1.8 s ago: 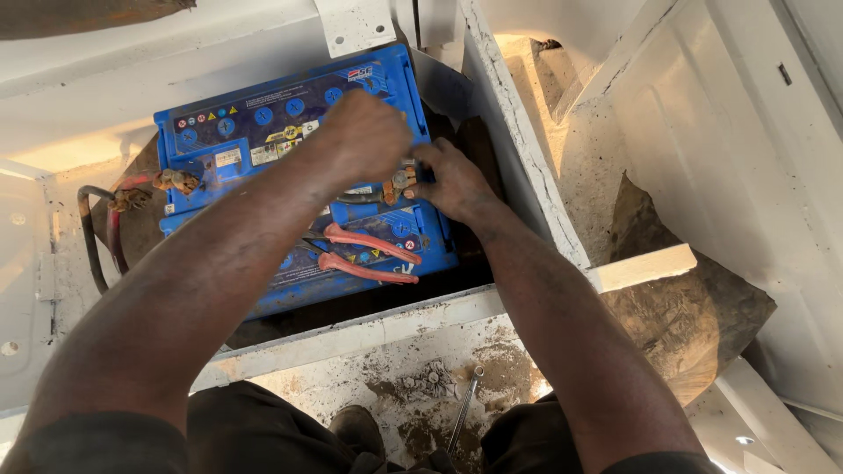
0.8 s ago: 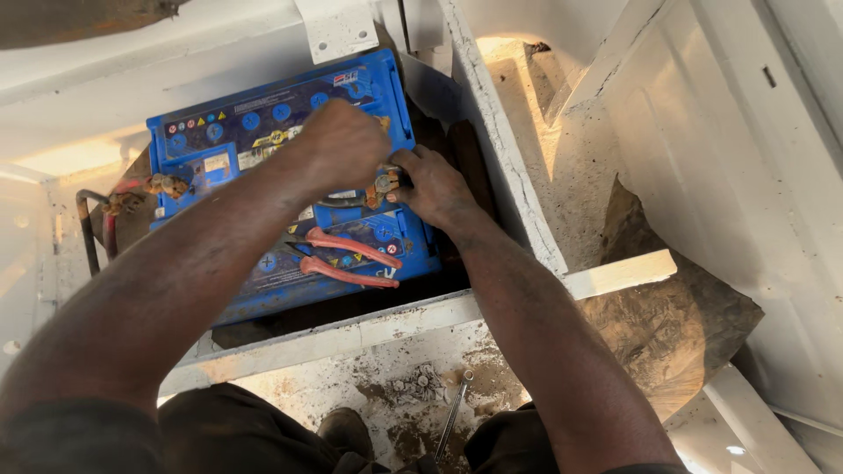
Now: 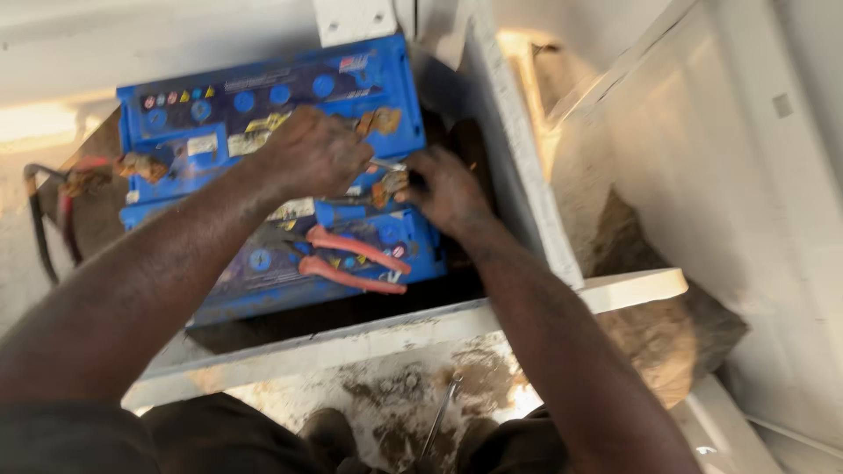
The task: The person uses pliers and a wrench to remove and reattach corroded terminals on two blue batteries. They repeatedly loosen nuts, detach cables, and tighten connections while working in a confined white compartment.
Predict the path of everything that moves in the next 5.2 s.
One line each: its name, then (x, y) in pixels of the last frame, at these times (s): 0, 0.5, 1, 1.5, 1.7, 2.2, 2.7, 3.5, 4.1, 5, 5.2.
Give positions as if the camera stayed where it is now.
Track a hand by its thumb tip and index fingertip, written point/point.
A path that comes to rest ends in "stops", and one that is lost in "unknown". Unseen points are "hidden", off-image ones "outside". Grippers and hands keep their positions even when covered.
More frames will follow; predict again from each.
small silver open-ended wrench: (383, 165) (338, 79) (388, 84) (338, 60) (262, 70) (243, 133) (242, 133) (256, 228) (253, 220) (250, 232) (249, 228)
black cable with brass clamps: (371, 124) (371, 124) (391, 127) (349, 99) (304, 101) (299, 136) (374, 127) (281, 256) (260, 198) (268, 200) (268, 203)
left hand: (365, 158)/(346, 160) (331, 98)/(320, 90) (380, 103)/(367, 105) (343, 91)/(325, 102) (288, 102)/(280, 120) (276, 163)/(258, 168) (273, 159)/(265, 177) (281, 252)/(279, 251) (273, 228)/(290, 239) (282, 237)/(282, 250) (283, 241)/(289, 245)
right hand: (399, 196)/(403, 159) (414, 131)/(421, 111) (408, 113)/(403, 115) (405, 123)/(407, 111) (399, 131)/(406, 116) (319, 142)/(290, 137) (424, 81)/(360, 100) (327, 247)/(282, 212) (256, 196)/(248, 181) (277, 199)/(258, 193) (275, 207)/(256, 189)

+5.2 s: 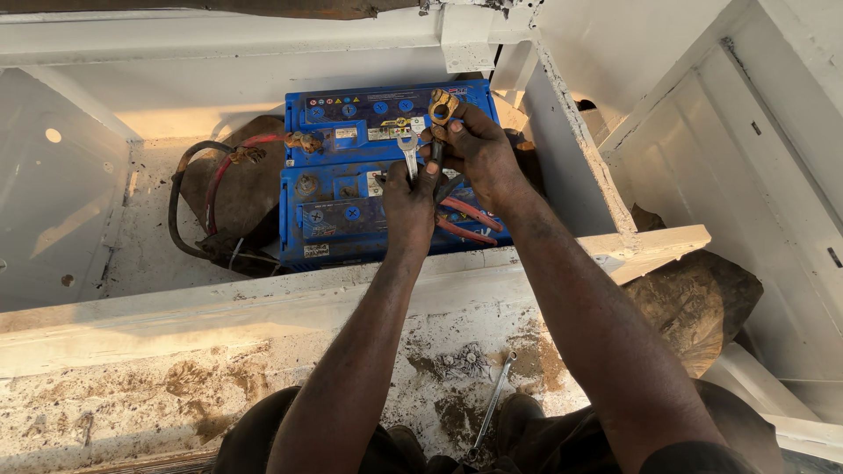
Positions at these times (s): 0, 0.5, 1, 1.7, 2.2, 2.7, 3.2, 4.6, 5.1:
small silver open-ended wrench: (410, 157) (416, 158) (417, 158) (420, 160) (418, 157) (444, 157) (469, 151) (502, 132) (516, 98)
black cable with brass clamps: (440, 124) (447, 129) (447, 128) (444, 129) (451, 138) (477, 135) (491, 133) (537, 120) (541, 118)
left hand: (435, 162)/(431, 175) (443, 165)/(435, 183) (442, 164)/(437, 178) (446, 166)/(438, 183) (423, 164)/(427, 180) (445, 168)/(422, 171) (476, 158)/(453, 152) (506, 141)/(481, 144) (527, 90)/(477, 70)
right hand: (456, 114)/(435, 113) (466, 97)/(449, 105) (464, 115)/(452, 93) (461, 114)/(440, 92) (456, 96)/(433, 116) (481, 94)/(445, 112) (499, 92)/(464, 113) (556, 68)/(534, 96) (563, 64)/(540, 91)

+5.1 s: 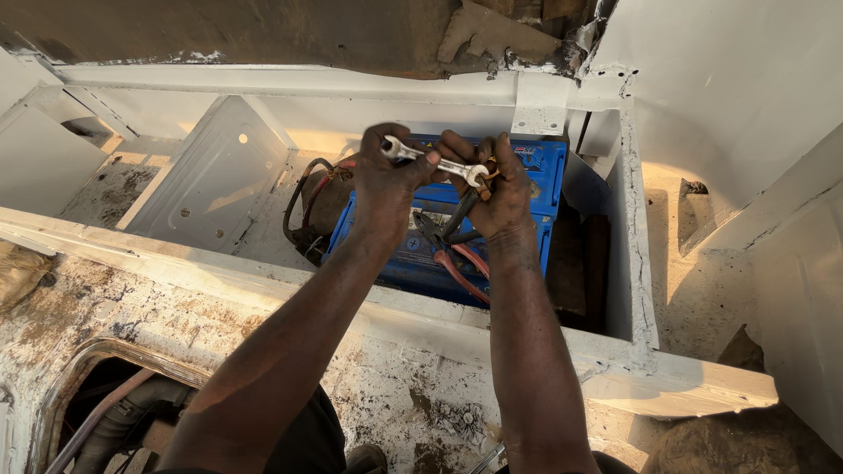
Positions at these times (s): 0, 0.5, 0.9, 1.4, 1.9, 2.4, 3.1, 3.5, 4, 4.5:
small silver open-ended wrench: (436, 161) (455, 182) (455, 189) (468, 192) (483, 204) (480, 183) (482, 172) (463, 186) (463, 189) (482, 215)
black cable with brass clamps: (482, 183) (491, 182) (487, 185) (495, 186) (489, 182) (502, 183) (487, 190) (488, 189) (490, 189) (494, 181)
left hand: (436, 155)/(405, 133) (438, 182)/(407, 189) (440, 195)/(428, 191) (455, 202)/(439, 204) (490, 223)/(491, 240) (466, 177)/(449, 168) (485, 145)/(478, 126) (453, 179)/(438, 165) (453, 194)/(441, 195) (474, 215)/(460, 231)
right hand: (511, 136)/(483, 158) (518, 139)/(483, 136) (509, 143)/(488, 166) (518, 138)/(499, 167) (521, 134)/(505, 164) (528, 137)/(491, 143) (508, 141)/(489, 164) (498, 148)/(467, 135) (502, 153)/(468, 139) (518, 140)/(485, 152)

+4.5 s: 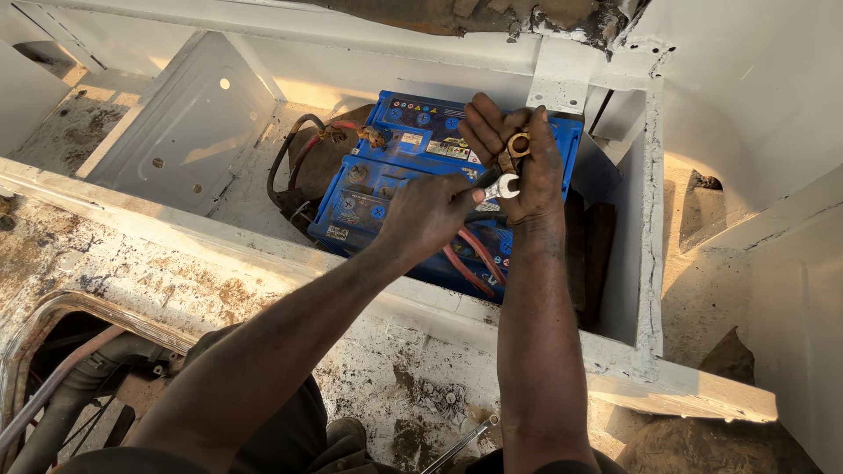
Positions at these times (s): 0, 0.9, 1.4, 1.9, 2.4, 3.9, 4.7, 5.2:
small silver open-ended wrench: (491, 191) (501, 188) (474, 153) (413, 157) stops
black cable with brass clamps: (511, 155) (502, 146) (497, 140) (432, 147) (419, 134) stops
left hand: (484, 191)/(465, 206) (497, 185)/(511, 208) (481, 163)/(468, 146) (420, 155)/(437, 148) (415, 150)/(437, 137) (414, 152)/(430, 137) (420, 152)/(435, 137) (422, 154)/(435, 139)
right hand: (545, 111)/(506, 121) (553, 105)/(518, 124) (537, 112)/(499, 124) (430, 167)/(443, 148) (414, 153)/(424, 141) (430, 148)/(446, 159) (426, 149)/(440, 161) (420, 150)/(431, 154)

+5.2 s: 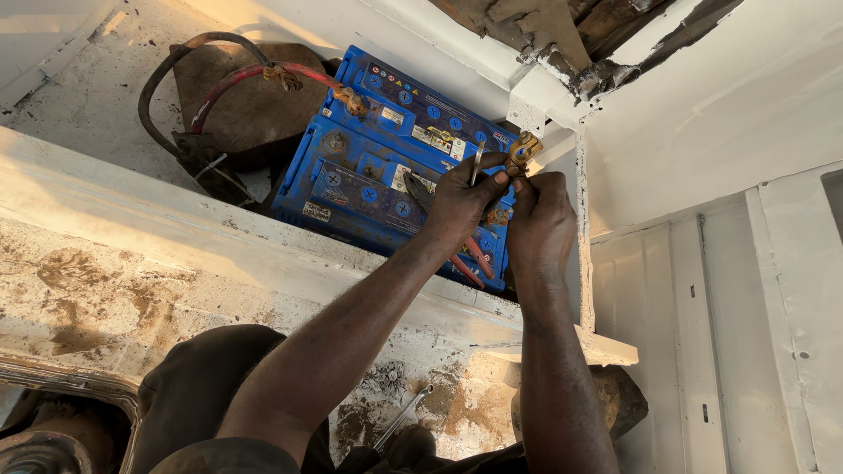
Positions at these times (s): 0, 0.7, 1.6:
left hand: (506, 177)/(508, 162) (506, 177)/(510, 162) (523, 183)/(520, 160)
right hand: (522, 180)/(532, 187) (518, 183)/(540, 181) (525, 174)/(540, 168)

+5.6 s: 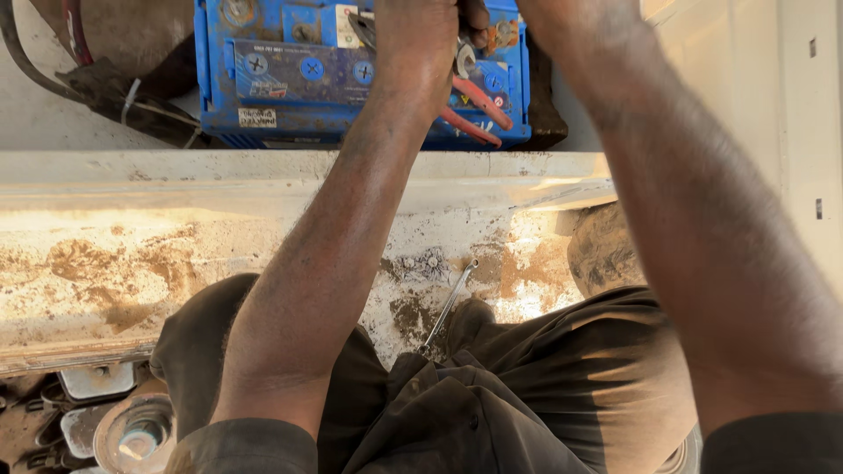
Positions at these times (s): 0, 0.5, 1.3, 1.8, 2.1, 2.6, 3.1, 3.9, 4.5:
red-handled pliers: (464, 103) (464, 103) (464, 103) (457, 73) (540, 91) outside outside outside outside
black cable with brass clamps: (477, 18) (460, 4) outside outside outside outside outside outside outside

